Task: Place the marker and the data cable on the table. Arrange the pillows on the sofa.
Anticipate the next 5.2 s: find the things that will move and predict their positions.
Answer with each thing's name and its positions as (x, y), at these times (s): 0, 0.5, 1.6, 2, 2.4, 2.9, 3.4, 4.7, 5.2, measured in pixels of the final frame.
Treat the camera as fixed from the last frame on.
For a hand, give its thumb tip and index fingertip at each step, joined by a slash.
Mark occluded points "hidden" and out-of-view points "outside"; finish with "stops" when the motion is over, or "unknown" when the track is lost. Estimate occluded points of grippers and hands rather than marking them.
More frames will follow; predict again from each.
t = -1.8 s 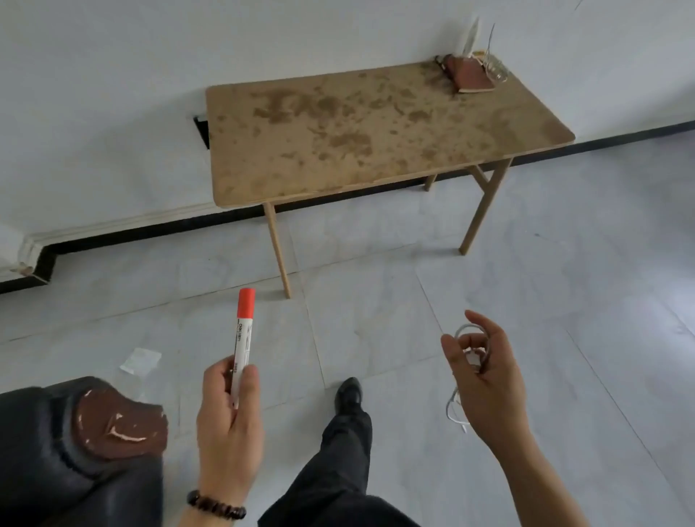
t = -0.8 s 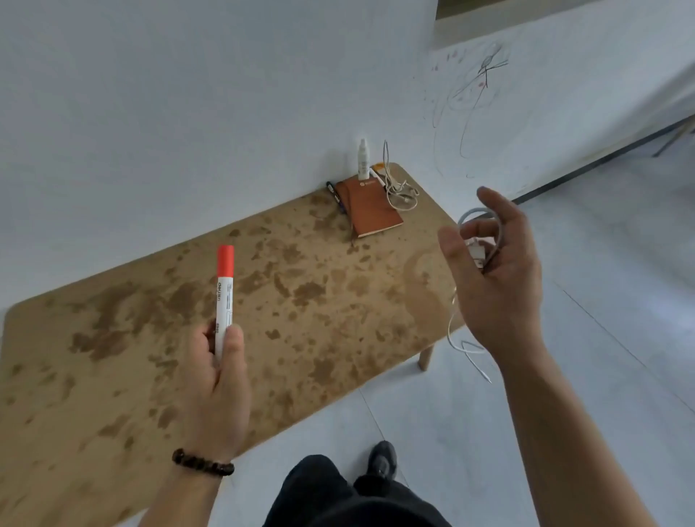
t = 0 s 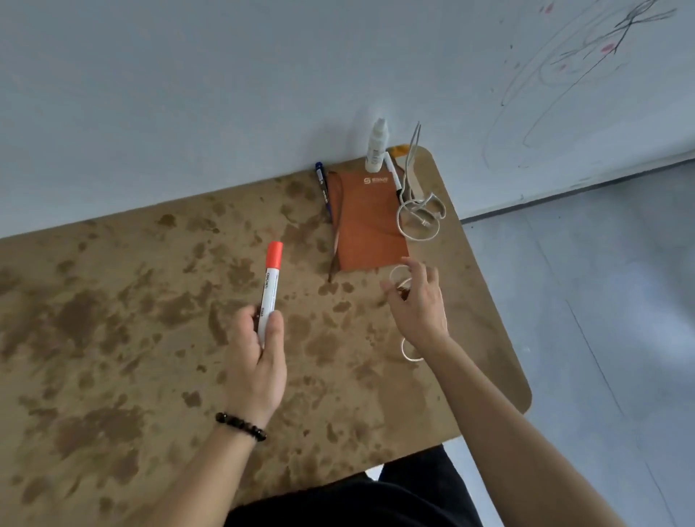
white marker with red cap: (268, 293) (331, 238) (361, 211) (361, 211) (361, 211) hidden hidden hidden hidden
white data cable: (404, 293) (408, 315) (395, 237) (399, 245) (399, 245) hidden hidden hidden hidden
left hand: (276, 309)/(278, 319) (333, 253)/(332, 263) (316, 247)/(303, 237) outside outside unknown
right hand: (388, 281)/(404, 258) (409, 276)/(416, 271) (409, 204)/(401, 195) (526, 334)/(522, 297) outside outside outside outside outside

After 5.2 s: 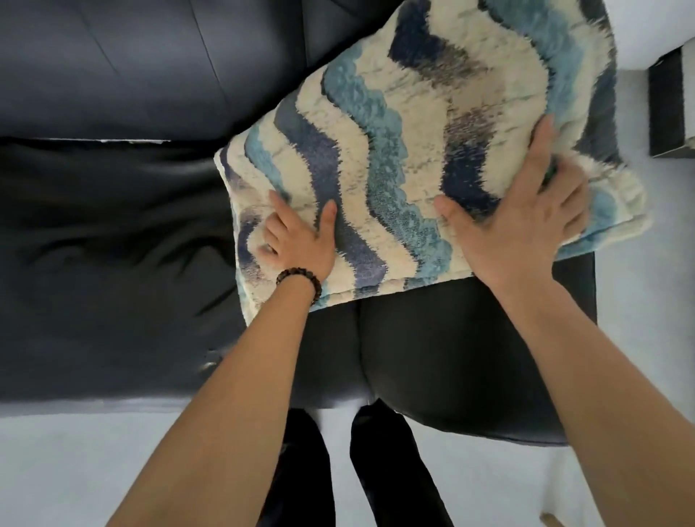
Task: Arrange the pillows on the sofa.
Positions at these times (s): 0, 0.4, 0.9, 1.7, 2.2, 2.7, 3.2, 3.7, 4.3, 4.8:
blue and cream wavy-striped pillow: (424, 158) (336, 175) (78, 173) (94, 133) (97, 90) (106, 117) (134, 127) stops
left hand: (329, 202)/(271, 196) (212, 229)/(214, 246) outside outside outside outside unknown
right hand: (439, 192)/(547, 128) (411, 215)/(462, 199) (189, 227)/(229, 220) (60, 66)/outside (73, 1)/outside (114, 121)/(141, 60) unknown

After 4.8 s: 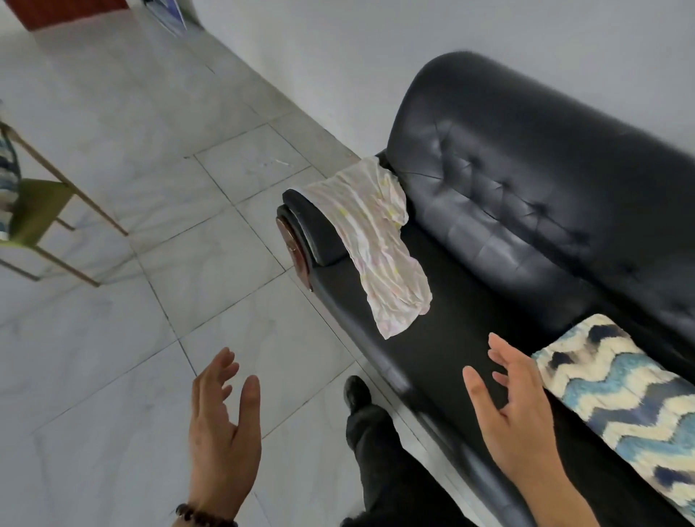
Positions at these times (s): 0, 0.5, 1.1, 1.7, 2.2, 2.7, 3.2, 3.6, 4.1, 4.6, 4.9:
blue and cream wavy-striped pillow: (7, 179) (7, 179) (7, 179) (7, 179) (7, 179) outside outside outside outside outside (51, 237)
left hand: (251, 376)/(232, 348) (38, 252)/outside outside outside outside outside outside outside outside outside outside
right hand: (472, 376)/(486, 338) (226, 169)/(227, 147) outside outside outside outside outside outside outside outside outside

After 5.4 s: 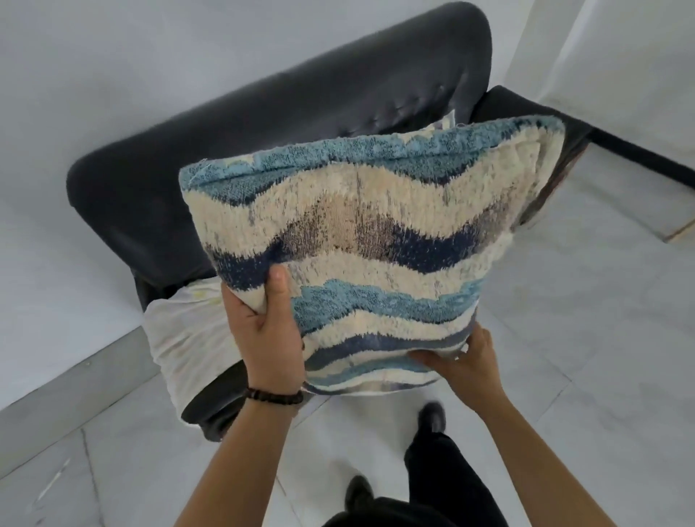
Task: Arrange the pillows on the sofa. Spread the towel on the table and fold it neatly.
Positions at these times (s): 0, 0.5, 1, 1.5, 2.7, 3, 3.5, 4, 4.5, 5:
blue and cream wavy-striped pillow: (369, 272) (338, 188) (318, 212) (311, 225) (318, 230) stops
white towel with pastel stripes: (193, 342) (193, 342) (193, 342) (193, 342) (258, 330) (257, 323) (252, 317) (275, 304) (335, 218) (585, 134)
left hand: (278, 269)/(254, 247) (334, 154)/(279, 162) (306, 195)/(288, 226) (297, 235)/(262, 246) (271, 349)/(253, 345) (296, 310)/(295, 313) (263, 326)/(258, 315) (336, 283)/(339, 286) (311, 178)/(313, 170) (545, 91)/(549, 76)
right hand: (411, 354)/(446, 310) (402, 200)/(414, 186) (364, 186)/(360, 175) (347, 220)/(368, 200) (320, 325)/(300, 306) (327, 322)/(307, 293) (349, 263)/(345, 255) (336, 311)/(331, 311) (405, 154)/(412, 155) outside

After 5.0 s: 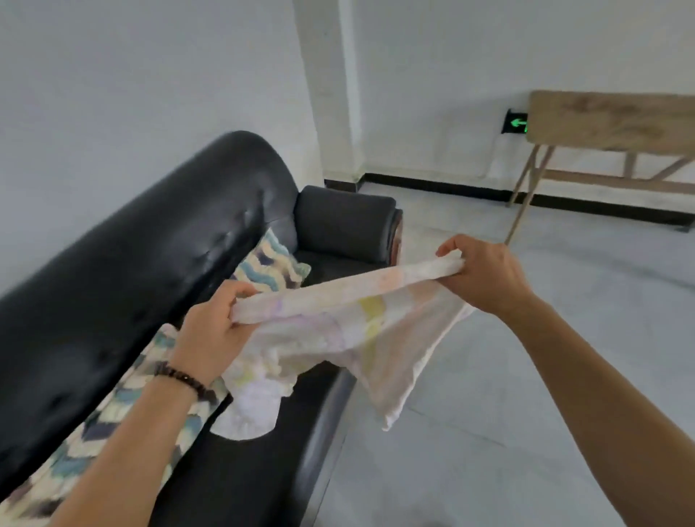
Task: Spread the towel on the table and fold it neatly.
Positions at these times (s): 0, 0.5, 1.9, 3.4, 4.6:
white towel with pastel stripes: (342, 326) (621, 224) outside (651, 96) (621, 103)
left hand: (260, 315)/(256, 297) (470, 187)/(487, 176) outside (588, 90)/(565, 90) (581, 97)/(565, 97)
right hand: (432, 269)/(436, 255) (670, 225)/(656, 215) outside (691, 91)/outside (618, 105)/(623, 100)

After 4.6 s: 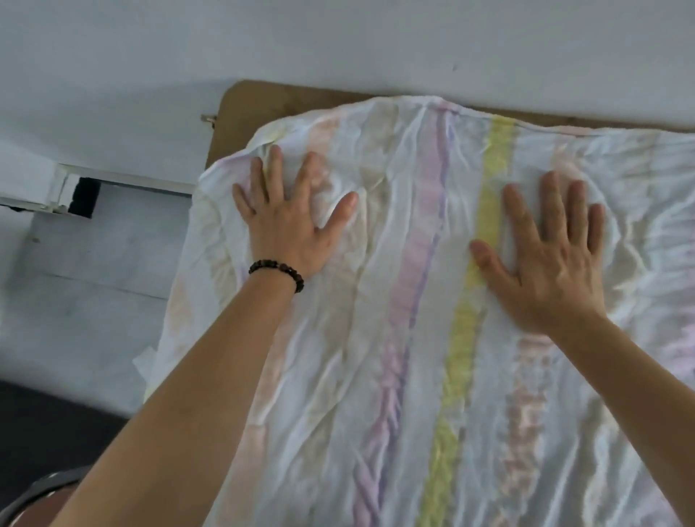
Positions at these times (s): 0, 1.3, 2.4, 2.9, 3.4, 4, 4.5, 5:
white towel with pastel stripes: (456, 326) (385, 300) (325, 457) outside outside outside outside hidden
left hand: (349, 196)/(312, 155) (190, 141)/(187, 135) (136, 467)/(137, 459) outside/(37, 525) outside outside outside outside
right hand: (481, 243)/(516, 187) (287, 221)/(324, 174) (214, 510)/(250, 478) outside outside outside outside outside

